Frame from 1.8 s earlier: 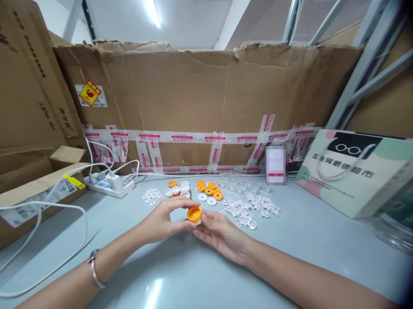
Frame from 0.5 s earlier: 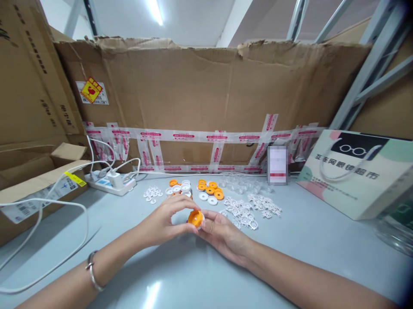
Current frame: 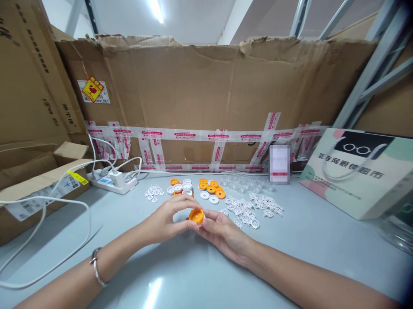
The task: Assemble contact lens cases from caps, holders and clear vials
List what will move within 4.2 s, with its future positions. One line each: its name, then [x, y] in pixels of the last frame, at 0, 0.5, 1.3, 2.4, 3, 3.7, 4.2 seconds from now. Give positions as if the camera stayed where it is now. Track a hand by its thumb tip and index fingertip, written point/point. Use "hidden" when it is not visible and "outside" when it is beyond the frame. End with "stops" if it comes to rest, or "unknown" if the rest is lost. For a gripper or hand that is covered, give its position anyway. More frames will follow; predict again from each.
orange lens case cap: [197, 216] [196, 217] [196, 225] stops
white lens holder stem: hidden hidden hidden hidden [205, 201] [196, 196] [186, 185]
left hand: [200, 227]/[206, 213] [198, 226]/[204, 214] [194, 235]/[203, 218] [199, 235]/[205, 217] [211, 203]/[217, 205] [198, 200]/[200, 198] [193, 192]/[189, 177]
right hand: [201, 222]/[193, 212] [202, 220]/[193, 214] [255, 195]/[254, 195] [258, 196]/[258, 195] [215, 216]/[207, 220] [234, 201]/[236, 204] [237, 210]/[236, 211]

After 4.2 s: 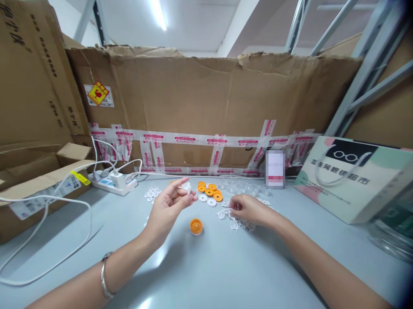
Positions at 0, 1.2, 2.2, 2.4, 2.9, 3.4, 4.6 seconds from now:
white lens holder stem: [186, 187] [191, 189] [198, 200] [194, 197] [192, 195] [189, 192] [198, 197]
white lens basket: hidden [240, 204] [206, 203] [205, 201] [202, 194] [199, 191] [201, 196]
left hand: [193, 194]/[189, 179] [195, 193]/[196, 186] [197, 206]/[203, 194] [193, 204]/[201, 191] [190, 201]/[197, 187] [191, 198]/[193, 186] [196, 202]/[195, 201]
right hand: [233, 212]/[233, 213] [240, 204]/[238, 209] [206, 207]/[195, 190] [207, 206]/[193, 195] [197, 199]/[190, 191] [196, 195]/[190, 187] [201, 198]/[200, 191]

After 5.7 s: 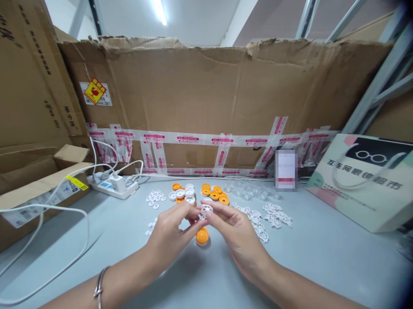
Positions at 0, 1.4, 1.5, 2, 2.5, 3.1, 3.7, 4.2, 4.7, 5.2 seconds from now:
white lens holder stem: [203, 213] [206, 219] [205, 219] [207, 216] [207, 215] [206, 214] [206, 214] [206, 215] [205, 221] [206, 225]
white lens basket: [206, 210] [207, 216] [207, 216] [208, 213] [208, 212] [206, 212] [208, 212] [207, 212] [205, 218] [206, 222]
left hand: [203, 220]/[198, 223] [207, 227]/[210, 211] [207, 226]/[210, 211] [207, 226]/[212, 210] [204, 223]/[210, 207] [205, 221]/[208, 209] [205, 224]/[209, 208] [205, 223]/[208, 209] [208, 229]/[209, 212] [209, 232]/[212, 214]
right hand: [207, 210]/[201, 201] [205, 216]/[200, 212] [205, 215]/[199, 214] [212, 209]/[205, 207] [212, 210]/[205, 202] [210, 210]/[203, 208] [212, 209]/[208, 203] [209, 212]/[206, 210] [206, 214]/[200, 214] [207, 219]/[202, 220]

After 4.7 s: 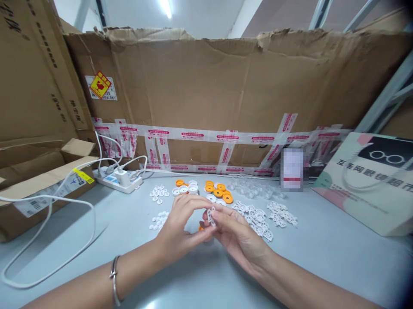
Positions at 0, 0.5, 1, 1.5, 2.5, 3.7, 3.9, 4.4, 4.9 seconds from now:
white lens holder stem: [211, 217] [212, 221] [213, 220] [208, 213] [212, 218] [213, 220] [215, 224] [216, 227] [213, 215]
white lens basket: [211, 215] [212, 218] [213, 218] [208, 211] [212, 216] [213, 218] [215, 222] hidden hidden
white lens basket: hidden hidden hidden hidden hidden [252, 204] [242, 202] [224, 215] [215, 210]
left hand: [213, 225]/[215, 208] [215, 228]/[218, 210] [215, 231]/[218, 209] [210, 225]/[214, 204] [214, 230]/[218, 208] [214, 232]/[219, 211] [216, 239]/[223, 216] [219, 239]/[227, 218] [211, 222]/[220, 208]
right hand: [212, 210]/[205, 210] [213, 215]/[208, 216] [211, 214]/[201, 208] [250, 198]/[251, 200] [262, 204]/[253, 203] [255, 205]/[254, 206] [243, 204]/[243, 206] [220, 211]/[219, 211] [217, 205]/[213, 202]

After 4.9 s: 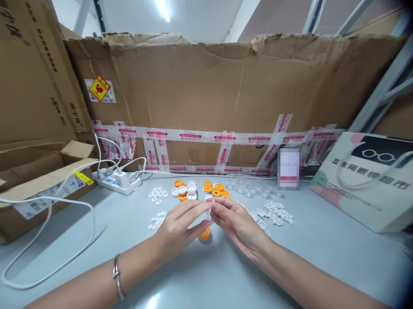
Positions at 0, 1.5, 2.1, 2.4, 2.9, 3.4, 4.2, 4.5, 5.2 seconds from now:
white lens holder stem: [209, 213] [209, 212] [208, 211] [208, 211] [204, 220] [204, 226] stops
white lens basket: hidden [208, 211] [207, 209] [208, 210] [204, 217] [204, 224] stops
white lens basket: [212, 209] [211, 211] [210, 209] [210, 209] [206, 216] [204, 223] stops
left hand: [208, 220]/[216, 206] [209, 218]/[212, 205] [208, 217]/[211, 207] [212, 224]/[211, 204] [208, 249]/[200, 227] [207, 241]/[199, 230] [205, 240]/[203, 231] stops
right hand: [213, 203]/[209, 201] [211, 206]/[204, 200] [206, 212]/[199, 205] [207, 208]/[202, 206] [205, 220]/[201, 215] [206, 228]/[201, 228] [205, 229]/[202, 231] [216, 212]/[211, 199] [277, 188]/[279, 187]

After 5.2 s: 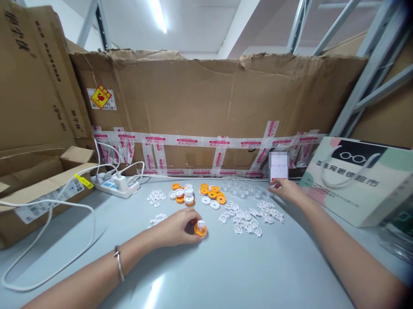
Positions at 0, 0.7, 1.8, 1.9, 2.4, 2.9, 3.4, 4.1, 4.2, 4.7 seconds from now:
orange lens case cap: [201, 229] [205, 222] [205, 207] [204, 207] [201, 207] [201, 211] [203, 217] [205, 218] [203, 215] [203, 215]
white lens holder stem: [201, 225] [205, 217] [206, 197] [205, 196] [202, 197] [202, 202] [204, 208] [208, 211] [206, 208] [206, 207]
white lens basket: [201, 223] [205, 215] [206, 194] [205, 194] [202, 195] [202, 201] [204, 206] [208, 209] [206, 206] [206, 206]
white lens basket: [202, 222] [205, 214] [208, 194] [206, 193] [203, 195] [202, 200] [205, 205] [209, 208] [207, 205] [207, 205]
clear plastic vial: hidden [232, 177] [208, 194] [206, 194] [203, 195] [203, 201] [205, 206] [208, 210] [206, 207] [206, 206]
left hand: [201, 238]/[202, 228] [207, 233]/[205, 221] [205, 210]/[213, 204] [203, 210]/[213, 203] [200, 208]/[210, 205] [202, 215]/[211, 208] [202, 220]/[211, 219] [212, 223]/[211, 215] [211, 221]/[210, 212] [209, 219]/[208, 212]
right hand: [269, 189]/[270, 188] [237, 175]/[238, 170] [211, 196]/[206, 186] [210, 197]/[205, 187] [206, 199]/[201, 190] [205, 206]/[202, 196] [207, 211]/[205, 203] [202, 217]/[208, 204] [205, 212]/[206, 202] [206, 208]/[210, 202]

